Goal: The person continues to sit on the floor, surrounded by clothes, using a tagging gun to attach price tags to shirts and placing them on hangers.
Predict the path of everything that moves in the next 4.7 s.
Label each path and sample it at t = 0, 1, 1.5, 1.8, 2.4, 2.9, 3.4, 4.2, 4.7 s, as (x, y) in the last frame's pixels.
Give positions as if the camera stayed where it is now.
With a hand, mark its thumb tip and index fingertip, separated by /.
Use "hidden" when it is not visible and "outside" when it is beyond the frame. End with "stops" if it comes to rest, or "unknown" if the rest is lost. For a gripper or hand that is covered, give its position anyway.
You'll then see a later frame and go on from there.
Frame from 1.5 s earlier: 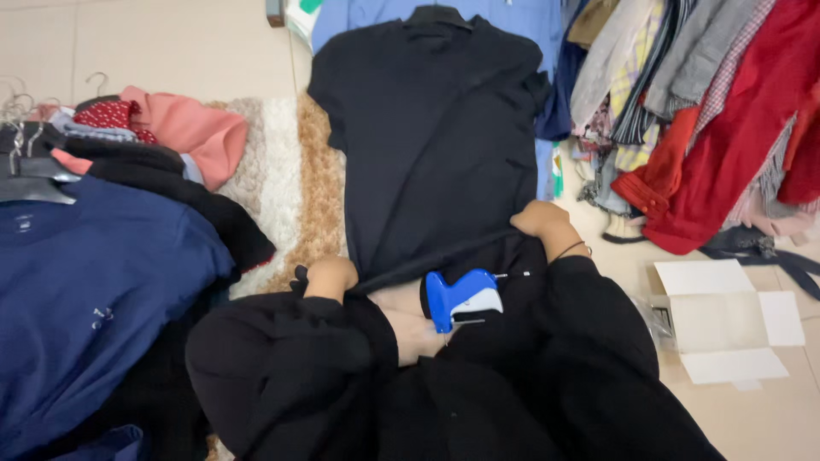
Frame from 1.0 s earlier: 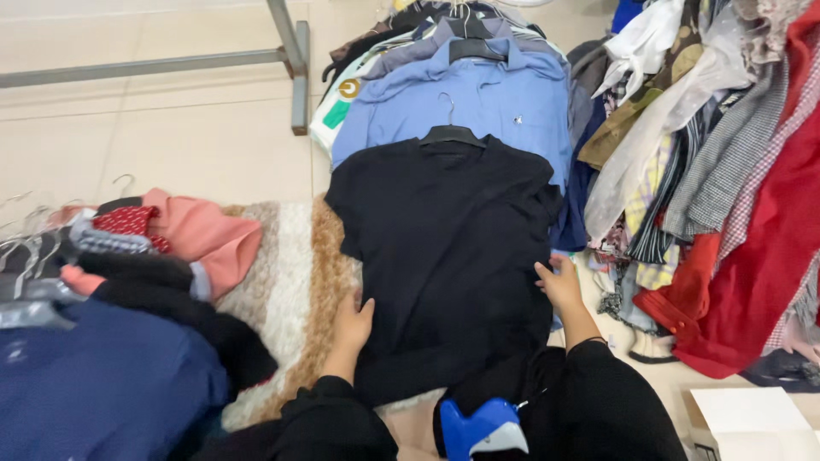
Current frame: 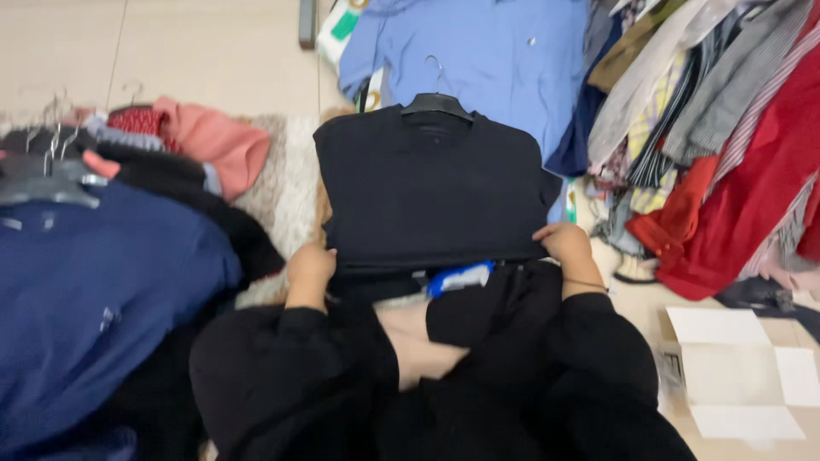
black T-shirt on hanger: (436, 199) (433, 218) (439, 219) (448, 223) (440, 263) (473, 274) (460, 267) (465, 268) (458, 267)
blue and white tagging gun: (459, 278) (459, 278) (459, 278) (454, 276) (549, 319) (562, 337) (552, 335) stops
left hand: (334, 256)/(322, 260) (367, 198)/(354, 173) (375, 205)/(366, 198) (372, 212)/(364, 204) (376, 282)/(368, 270) (396, 299)/(391, 288) (390, 299)/(386, 280) (422, 294)/(423, 287) (421, 291)/(414, 286)
right hand: (546, 247)/(537, 243) (489, 188)/(500, 164) (493, 177)/(508, 156) (452, 292)/(464, 272) (554, 367)/(575, 353) (554, 387)/(584, 376) (578, 363)/(603, 375) (616, 381)/(629, 379) (697, 361)/(699, 366)

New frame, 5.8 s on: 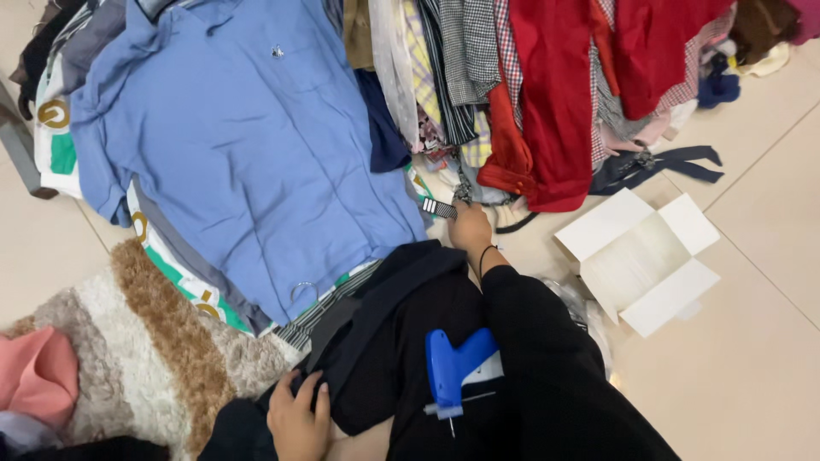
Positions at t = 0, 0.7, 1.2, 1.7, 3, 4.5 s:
black T-shirt on hanger: (365, 320) (340, 350) (300, 414) (284, 430) stops
blue and white tagging gun: (459, 365) (459, 365) (459, 365) (459, 365) (357, 402) (363, 409)
striped price tag: (438, 207) (477, 217) (351, 447) (338, 433) (312, 412) (326, 435)
left hand: (325, 394)/(320, 378) (322, 388)/(311, 393) (319, 411)/(317, 423) (341, 424)/(336, 411) (315, 418)/(312, 400) (323, 433)/(326, 416)
right hand: (451, 226)/(456, 210) (467, 224)/(472, 220) (358, 447)/(347, 423) (342, 448)/(340, 422) (326, 460)/(338, 431) (346, 436)/(326, 431)

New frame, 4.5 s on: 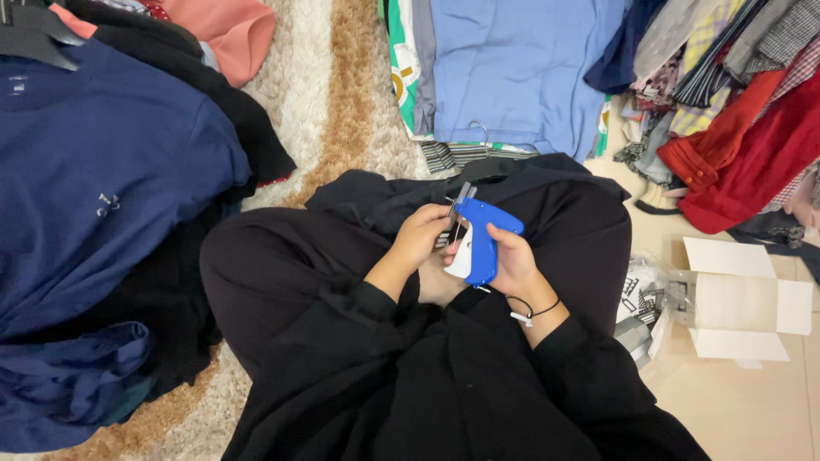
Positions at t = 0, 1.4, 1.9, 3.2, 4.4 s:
striped price tag: (448, 230) (453, 228) (468, 214) (448, 202) (427, 212)
left hand: (449, 227)/(457, 218) (432, 226)/(433, 201) (442, 204)/(437, 194) (435, 204)/(437, 203) (431, 198)/(435, 201)
right hand: (490, 232)/(455, 226) (495, 245)/(461, 225) (495, 237)/(459, 227) (479, 237)/(464, 221) (476, 264)/(460, 239)

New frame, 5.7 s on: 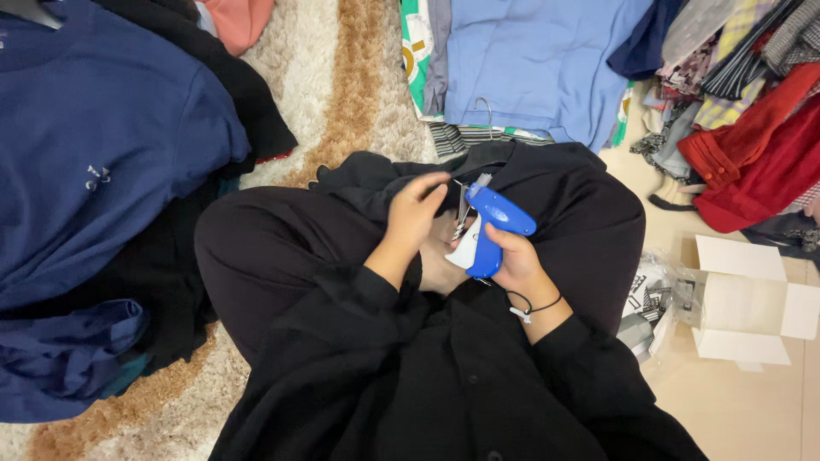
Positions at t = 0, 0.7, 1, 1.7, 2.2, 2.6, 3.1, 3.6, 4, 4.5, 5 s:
left hand: (445, 194)/(449, 182) (448, 196)/(432, 155) (448, 195)/(435, 156) (448, 195)/(432, 157) (448, 195)/(432, 161) (450, 201)/(435, 177) (448, 187)/(448, 187) (453, 191)/(450, 201) (454, 193)/(460, 206) (457, 196)/(462, 206) (461, 201)/(461, 205)
right hand: (483, 234)/(472, 222) (491, 226)/(463, 204) (490, 227)/(462, 206) (490, 228)/(463, 206) (491, 229)/(462, 207) (494, 225)/(459, 208) (500, 220)/(463, 204) (499, 226)/(459, 210) (500, 229)/(459, 213) (498, 231)/(456, 215) (492, 225)/(455, 222)

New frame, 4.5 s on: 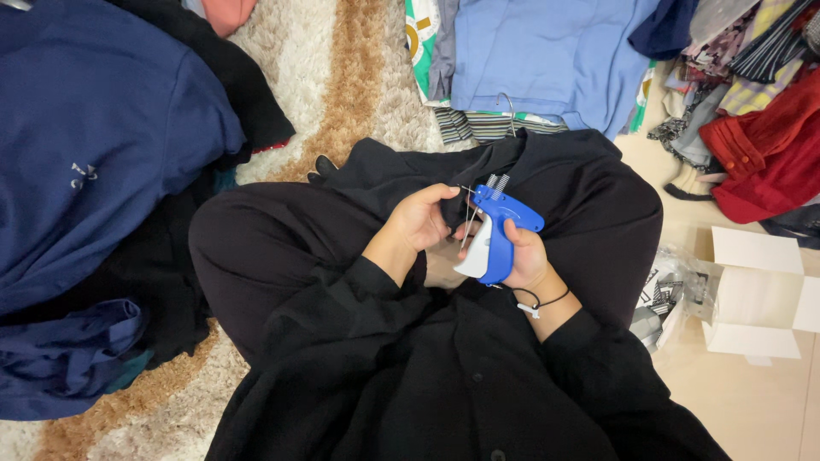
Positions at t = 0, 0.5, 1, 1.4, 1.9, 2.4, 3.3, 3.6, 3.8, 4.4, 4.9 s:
black T-shirt on hanger: (468, 164) (464, 167) (464, 164) (465, 156) (463, 153) (467, 153) (479, 146) (478, 150) (481, 145) (473, 140) outside
blue and white tagging gun: (496, 232) (495, 227) (497, 222) (490, 219) (501, 233) (629, 251) (671, 236) (671, 236) (671, 236) (640, 255) (696, 256)
striped price tag: (469, 223) (466, 219) (469, 214) (449, 212) (462, 175) (455, 187) (455, 187) (455, 187) (450, 173) (423, 156) outside
left hand: (466, 195)/(471, 205) (469, 198)/(469, 201) (469, 195)/(471, 192) (467, 196)/(454, 186) (439, 182)/(440, 178) (436, 184)/(423, 173) (455, 173)/(434, 154) (455, 169)/(441, 147) (450, 153)/(436, 144) (390, 134)/(384, 109) (240, 84)/outside
right hand: (509, 230)/(464, 210) (502, 224)/(463, 219) (497, 224)/(480, 236) (487, 213)/(461, 220) (499, 224)/(476, 232) (632, 242)/(637, 261) (559, 154)/(576, 158) (556, 164)/(571, 161) (552, 160)/(577, 155) (596, 142)/(623, 131) unknown

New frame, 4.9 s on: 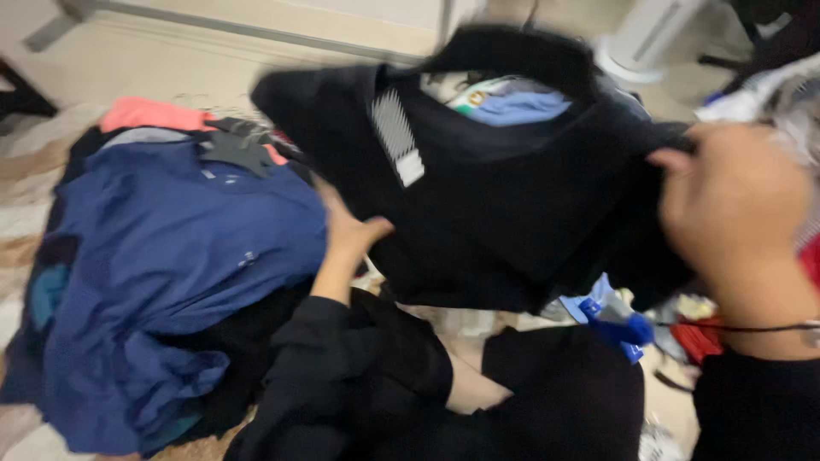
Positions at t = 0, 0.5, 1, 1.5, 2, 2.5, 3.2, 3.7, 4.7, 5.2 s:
black T-shirt on hanger: (487, 205) (383, 115) (257, 250) (222, 249) stops
blue and white tagging gun: (615, 324) (494, 272) (448, 257) (413, 245) (564, 332) (557, 371) stops
striped price tag: (397, 137) outside (186, 115) (221, 125) hidden hidden hidden hidden hidden hidden
light blue polo shirt on hanger: (519, 106) (519, 106) (519, 106) (519, 106) (519, 106) (519, 106) (596, 171) (620, 172) (562, 233) (558, 199)
left hand: (390, 230)/(319, 182) (159, 379)/(155, 321) (114, 364)/(80, 364) (270, 243)/(249, 228) (474, 294)/(470, 277) (491, 306)/(484, 298) (489, 256)/(482, 257) (511, 217)/(488, 231) (466, 241)/(459, 236) (484, 190)/(486, 168)
right hand: (665, 158)/(698, 145) outside (312, 135)/(331, 140) (388, 191)/(416, 191) (602, 354)/(596, 359) (665, 401)/(667, 404) (586, 316)/(607, 322) (657, 291)/(649, 290) (641, 269)/(641, 266) (591, 253)/(607, 243)

